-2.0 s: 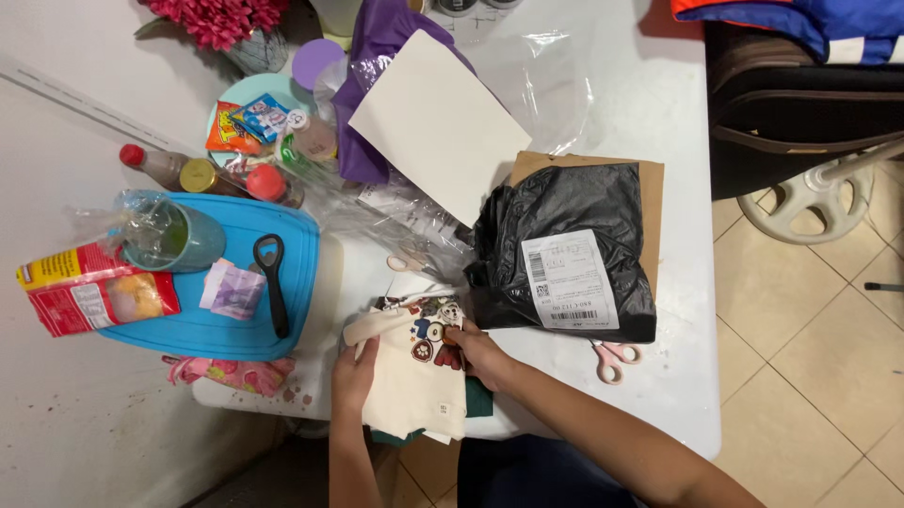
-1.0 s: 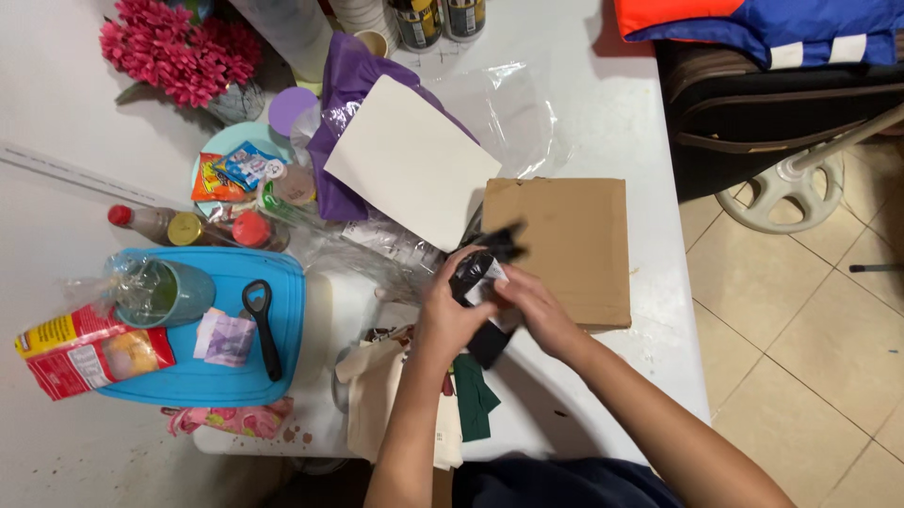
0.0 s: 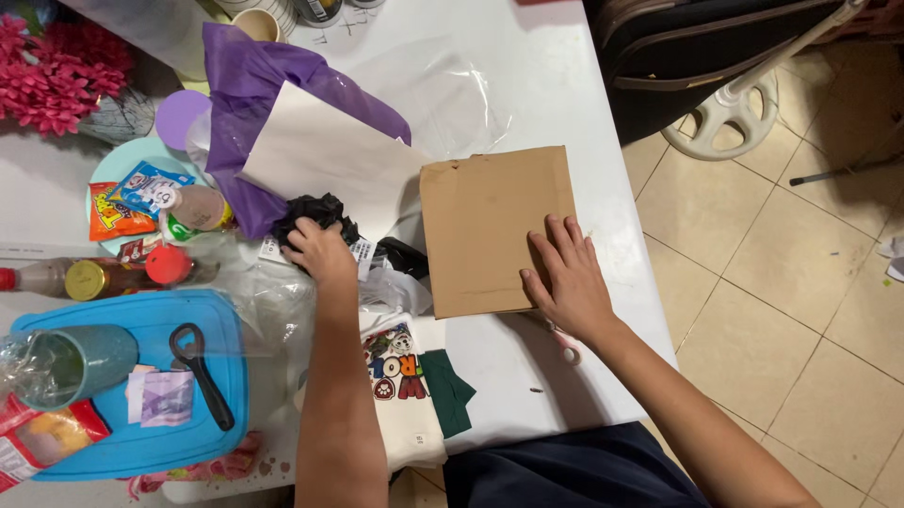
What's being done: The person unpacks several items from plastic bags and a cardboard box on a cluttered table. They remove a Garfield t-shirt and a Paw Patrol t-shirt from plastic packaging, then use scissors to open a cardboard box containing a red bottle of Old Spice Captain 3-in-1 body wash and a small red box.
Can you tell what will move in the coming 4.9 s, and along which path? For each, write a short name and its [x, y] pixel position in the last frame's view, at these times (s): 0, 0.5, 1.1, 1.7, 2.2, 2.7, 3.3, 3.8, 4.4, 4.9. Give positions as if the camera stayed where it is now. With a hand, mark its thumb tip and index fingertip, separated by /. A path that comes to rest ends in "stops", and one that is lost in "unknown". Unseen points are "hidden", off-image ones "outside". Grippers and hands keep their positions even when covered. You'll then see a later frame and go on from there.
black plastic mailer bag: [315, 223] [351, 209] [383, 225] stops
brown cardboard box: [499, 231] [499, 231] [532, 253] [610, 246] [577, 268] [552, 264] [538, 263] [539, 273] [519, 261] [523, 267]
pink-handled scissors: [561, 339] [561, 339] [561, 339] [561, 339] [561, 339] [560, 339] [577, 342] [601, 336] [573, 341] [556, 321]
left hand: [340, 233]/[337, 229] [372, 258]/[366, 240] [453, 270]/[452, 263] [471, 265]/[477, 258] [469, 248]/[460, 228] [507, 268]/[477, 258] [506, 212]/[486, 217] [504, 247]/[485, 250] [506, 248]/[490, 236] [511, 254]/[497, 240]
right hand: [527, 274]/[535, 235] [613, 298]/[610, 277] [591, 254]/[572, 249] [619, 294]/[627, 252] [541, 329]/[528, 289] [574, 377]/[582, 355] [591, 362]/[603, 354] [615, 376]/[611, 368] [609, 394]/[622, 347] [586, 369]/[596, 318]

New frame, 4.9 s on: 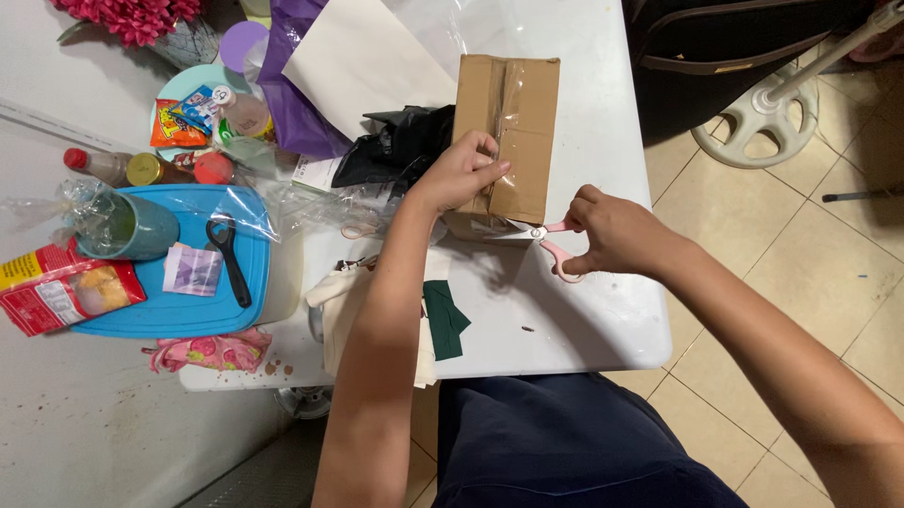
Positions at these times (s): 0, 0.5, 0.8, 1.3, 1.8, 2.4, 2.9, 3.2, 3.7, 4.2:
brown cardboard box: [503, 144] [501, 143] [501, 141] [505, 142] [503, 147] [504, 148] [528, 167] [517, 167] [542, 164] [546, 160]
pink-handled scissors: [542, 236] [540, 238] [545, 251] [523, 233] [506, 234] [539, 269] [655, 171] [654, 173] [689, 241] [666, 221]
left hand: [506, 167]/[495, 157] [503, 159]/[495, 153] [502, 160]/[492, 152] [505, 162]/[496, 153] [505, 170]/[492, 157] [509, 163]/[483, 179] [531, 191]/[507, 197] [568, 92]/[540, 113] [617, 147]/[590, 166] [613, 148]/[584, 170]
right hand: [562, 271]/[577, 229] [569, 263]/[581, 247] [566, 290]/[588, 257] [543, 272]/[565, 244] [524, 265]/[545, 247] [542, 301]/[555, 308] [641, 198]/[622, 214] [646, 195]/[617, 216] [712, 260]/[665, 290] [687, 238]/[651, 275]

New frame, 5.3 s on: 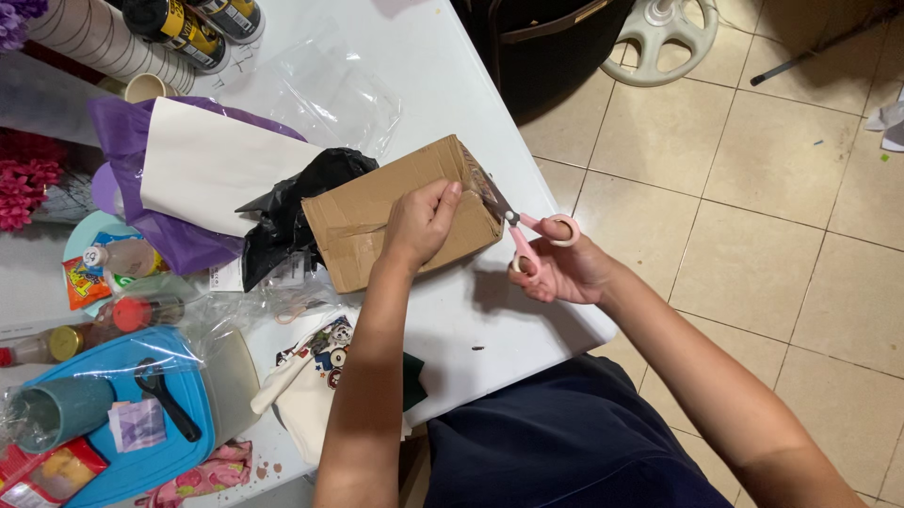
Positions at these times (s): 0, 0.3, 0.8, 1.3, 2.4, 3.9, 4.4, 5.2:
brown cardboard box: [401, 214] [403, 213] [406, 219] [419, 235] [425, 227] [427, 218] [434, 215] [456, 215]
pink-handled scissors: [513, 220] [496, 199] [530, 175] [542, 183] [499, 295] stops
crumpled brown packing paper strip: hidden hidden [409, 234] [409, 234] [409, 234] [409, 234] [409, 234] [374, 104]
left hand: [456, 186]/[446, 211] [456, 186]/[446, 212] [476, 298]/[470, 262] [473, 304]/[474, 291] [421, 191]/[413, 157] [306, 220]/[300, 190] [343, 253]/[339, 255] [360, 255]/[355, 260]
right hand: [549, 218]/[536, 270] [529, 199]/[510, 236] [540, 201]/[525, 220] [539, 212]/[534, 220] [563, 201]/[555, 199] [499, 186]/[500, 185] [494, 189]/[501, 185] [441, 160]/[431, 103]

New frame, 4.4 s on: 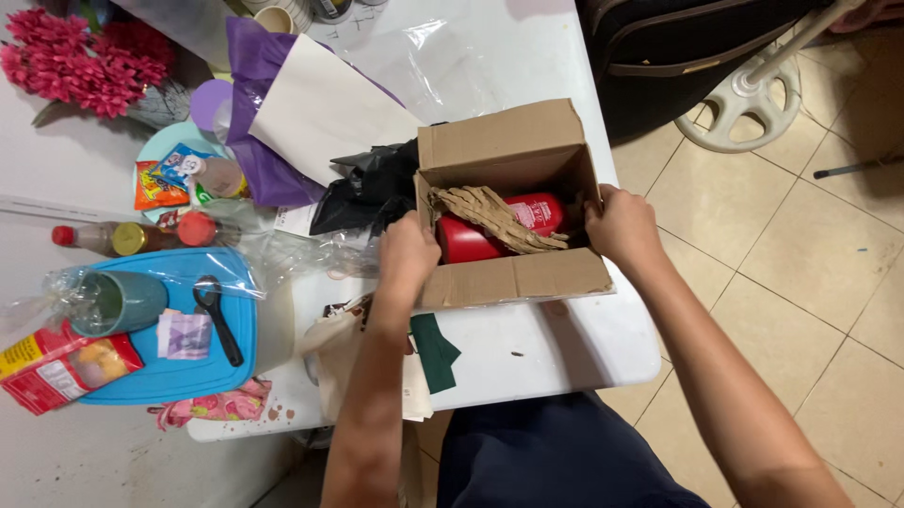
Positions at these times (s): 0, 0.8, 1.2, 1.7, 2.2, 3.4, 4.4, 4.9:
brown cardboard box: [508, 214] [532, 220] [510, 214] [510, 216] [510, 216] [503, 209] [550, 208] [550, 208]
crumpled brown packing paper strip: [492, 217] [558, 92] [573, 116] [351, 129] [301, 216] stops
red Old Spice pump bottle: [501, 226] [501, 226] [501, 226] [501, 226] [491, 237] [612, 91] [454, 196] [460, 212]
left hand: [427, 226]/[420, 228] [442, 232]/[433, 236] [521, 251]/[485, 180] [349, 184]/[334, 152] [423, 216]/[423, 211] [500, 275]/[484, 249] [349, 129]/[418, 96] [361, 141]/[418, 95]
right hand: [589, 205]/[594, 202] [584, 162]/[588, 106] [592, 89]/[586, 59] [513, 183]/[502, 166] [493, 241]/[466, 209] [661, 127]/[711, 6] [497, 295]/[499, 189] [493, 319]/[504, 201]

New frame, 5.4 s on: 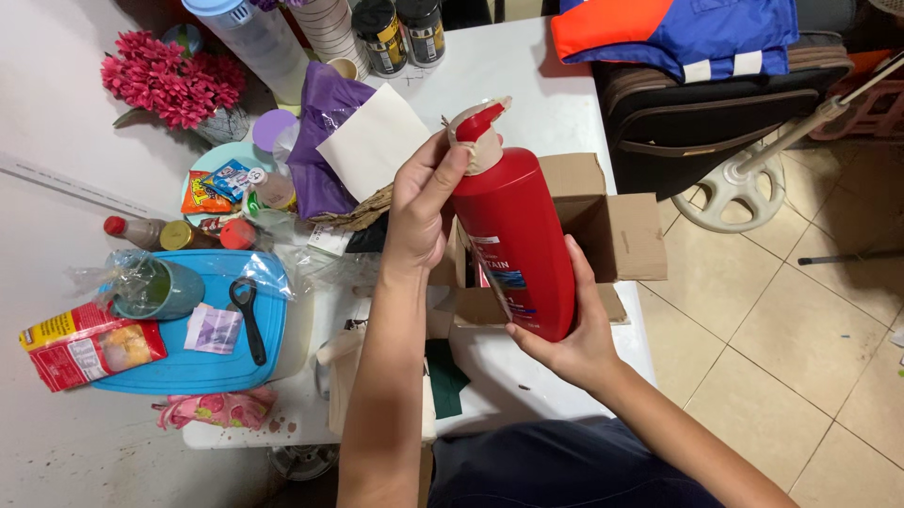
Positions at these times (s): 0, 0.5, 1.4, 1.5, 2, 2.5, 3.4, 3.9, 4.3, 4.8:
red Old Spice pump bottle: [514, 233] [517, 262] [514, 259] [515, 261] [517, 258] [518, 257] [518, 267] [522, 284] [515, 312] [462, 400]
left hand: [458, 148]/[483, 122] [472, 129]/[481, 122] [465, 124]/[476, 131] [465, 124]/[476, 131] [469, 124]/[480, 131] [468, 125]/[482, 133] [479, 143]/[496, 141] [497, 186]/[512, 160] [496, 332]/[527, 257] [478, 431]/[463, 382]
right hand: [511, 331]/[566, 238] [536, 368]/[549, 252] [547, 343]/[547, 252] [549, 332]/[548, 252] [569, 313]/[547, 252] [556, 339]/[555, 252] [563, 352]/[551, 258] [552, 378]/[550, 269] [510, 372]/[547, 285] [542, 308]/[532, 312]

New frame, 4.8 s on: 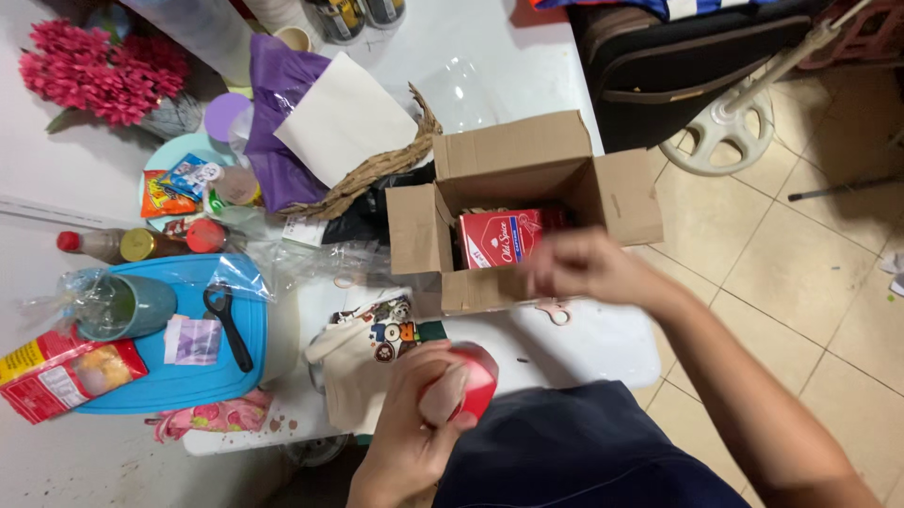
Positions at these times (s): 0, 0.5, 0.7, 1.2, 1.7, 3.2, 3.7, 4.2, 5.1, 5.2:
red Old Spice pump bottle: [458, 387] [473, 343] [464, 346] [450, 307] [477, 296] stops
small red Old Spice box: [506, 237] [502, 250] [505, 256] [508, 251] [621, 147] [594, 196] [532, 243] stops
left hand: [478, 413]/[459, 366] [490, 357]/[477, 324] [483, 350]/[470, 313] [445, 334]/[436, 297] [468, 278]/[459, 256] [524, 151]/[521, 116] [523, 255]/[520, 234] [515, 206]/[518, 196] [499, 239]/[498, 229] [492, 239]/[496, 223]
right hand: [536, 278]/[526, 282] [510, 263]/[479, 213] [517, 262]/[489, 219] [533, 270]/[518, 230] [604, 203]/[654, 126] [587, 218]/[617, 167] [521, 266]/[525, 232] [529, 256]/[536, 227] [548, 239]/[552, 205] [533, 271]/[553, 215]

